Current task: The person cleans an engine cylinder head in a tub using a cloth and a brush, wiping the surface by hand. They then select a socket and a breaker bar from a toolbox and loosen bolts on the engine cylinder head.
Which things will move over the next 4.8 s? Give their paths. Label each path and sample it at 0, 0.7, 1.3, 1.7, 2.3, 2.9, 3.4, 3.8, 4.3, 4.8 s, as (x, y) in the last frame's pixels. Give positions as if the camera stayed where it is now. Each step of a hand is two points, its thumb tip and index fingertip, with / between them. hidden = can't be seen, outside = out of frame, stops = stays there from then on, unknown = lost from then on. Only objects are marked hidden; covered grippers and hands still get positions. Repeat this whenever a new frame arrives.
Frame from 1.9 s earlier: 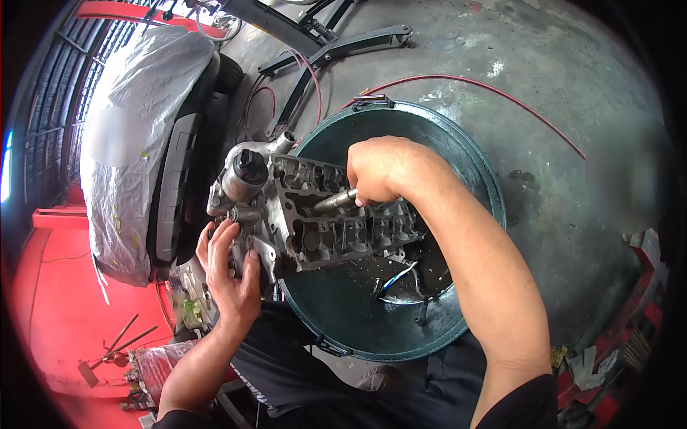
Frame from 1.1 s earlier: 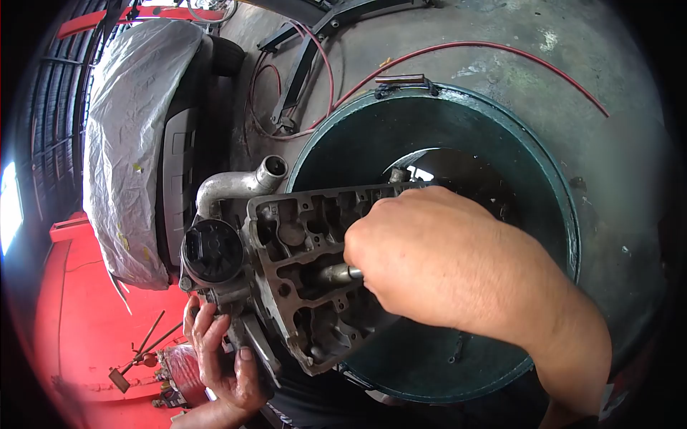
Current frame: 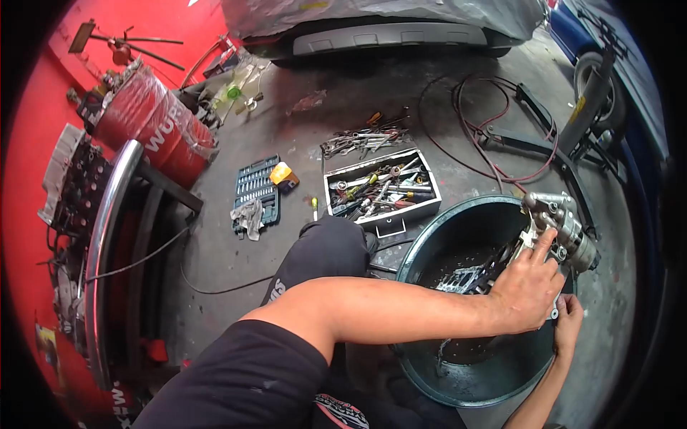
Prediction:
metal engine cylinder head: (521, 257) (520, 267) (520, 264) (518, 260) (489, 240) (494, 259) (523, 271) stops
long chrome ratchet bar: hidden hidden hidden hidden hidden (370, 174) (407, 186) (423, 271) (440, 373) (456, 413)
left hand: (547, 298)/(548, 280) (546, 307)/(554, 281) (535, 287)/(564, 231) (455, 295)/(494, 242) (374, 144)/(383, 124) (399, 163)/(418, 142) (402, 165)/(404, 149) (390, 184)/(402, 176) (450, 279)/(464, 270) (469, 344)/(494, 340)
right hand: (559, 297)/(556, 303) (565, 290)/(561, 285) (553, 348)/(544, 348) (382, 215)/(390, 208) (403, 198)/(410, 186) (395, 165)/(396, 161) (442, 221)/(449, 216) (467, 368)/(465, 383) outside outside

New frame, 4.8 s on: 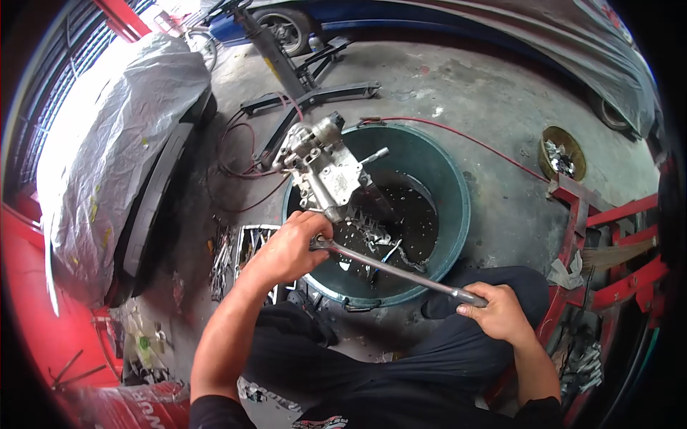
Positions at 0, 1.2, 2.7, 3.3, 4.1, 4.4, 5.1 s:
long steel socket with extension: (375, 157) (375, 157) (385, 153) (382, 151) (379, 149) (382, 151) (393, 152)
long chrome ratchet bar: (399, 273) (438, 199) (440, 191) (421, 210) (435, 194) (451, 186) (457, 176)
left hand: (325, 256)/(327, 236) (329, 163)/(291, 136) (372, 157)/(394, 146) (380, 150)/(393, 141) (373, 156)/(373, 152) (390, 147)/(392, 143) (408, 143)/(409, 137)
right hand: (460, 309)/(464, 294) (462, 259)/(460, 251) (456, 227)/(448, 217) (439, 267)/(447, 253) (467, 240)/(462, 231) (479, 230)/(474, 224) (488, 221)/(484, 212)

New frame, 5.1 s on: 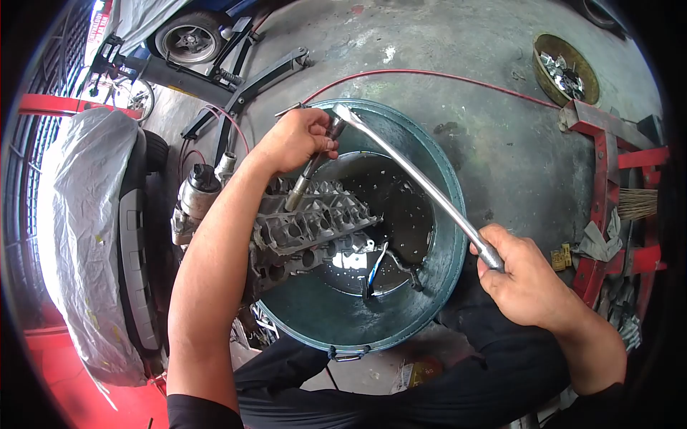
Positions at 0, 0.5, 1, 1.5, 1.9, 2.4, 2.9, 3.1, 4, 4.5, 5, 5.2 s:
long steel socket with extension: (311, 168) (319, 170) (322, 171) hidden hidden hidden (324, 170) (329, 177) (341, 181) (346, 183) hidden hidden
long chrome ratchet bar: (424, 184) (413, 189) (391, 236) (391, 227) (388, 250) (395, 221) (402, 224) (402, 234) (396, 237) (360, 226) (397, 227) (395, 221)
left hand: (331, 143)/(332, 129) (330, 152)/(336, 136) (324, 189)/(322, 168) (318, 195)/(324, 162) (322, 192)/(327, 165) (323, 189)/(321, 180) (323, 181)/(320, 170) (346, 158)/(345, 148) (342, 189)/(341, 175) (344, 196)/(343, 175) stops
right hand: (491, 271)/(482, 252) (478, 272)/(472, 254) (407, 309)/(409, 301) (446, 304)/(441, 264) (399, 331)/(398, 288) (438, 283)/(439, 252) (435, 284)/(434, 265) (416, 322)/(421, 294) (421, 284)/(416, 266) (369, 246)/(375, 253) (426, 278)/(427, 252) (427, 277)/(431, 251)

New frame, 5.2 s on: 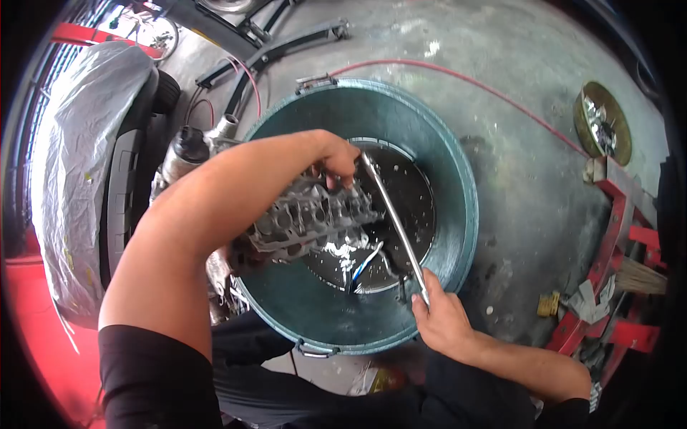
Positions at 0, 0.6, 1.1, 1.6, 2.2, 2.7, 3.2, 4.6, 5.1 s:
long steel socket with extension: hidden hidden hidden (374, 124) hidden (94, 336) (129, 328) (318, 159) (293, 150)
long chrome ratchet bar: (399, 230) (394, 250) (397, 252) (460, 209) outside (127, 381) (207, 260) hidden hidden
left hand: (350, 189)/(355, 168) (350, 186)/(347, 172) (351, 189)/(350, 171) (408, 116)/(404, 101) unknown
right hand: (419, 300)/(429, 272) (390, 297)/(393, 288) (398, 316)/(403, 302) (451, 280)/(458, 280) unknown

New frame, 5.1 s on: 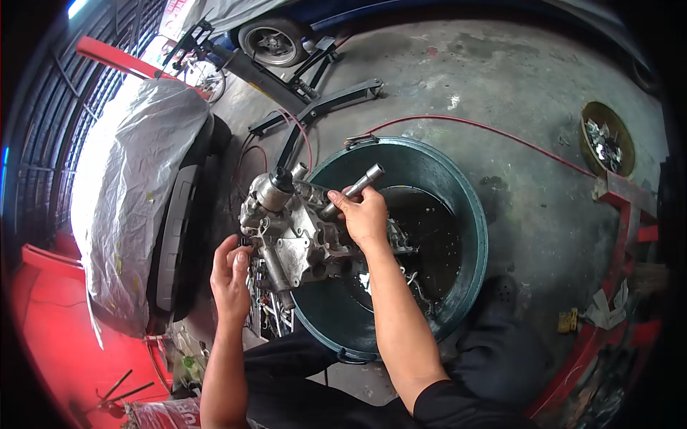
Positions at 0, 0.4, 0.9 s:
left hand: (241, 253)/(236, 240) (264, 258)/(242, 237) (269, 258)/(241, 237)
right hand: (333, 193)/(342, 194) (335, 195)/(340, 193) (325, 204)/(331, 207)

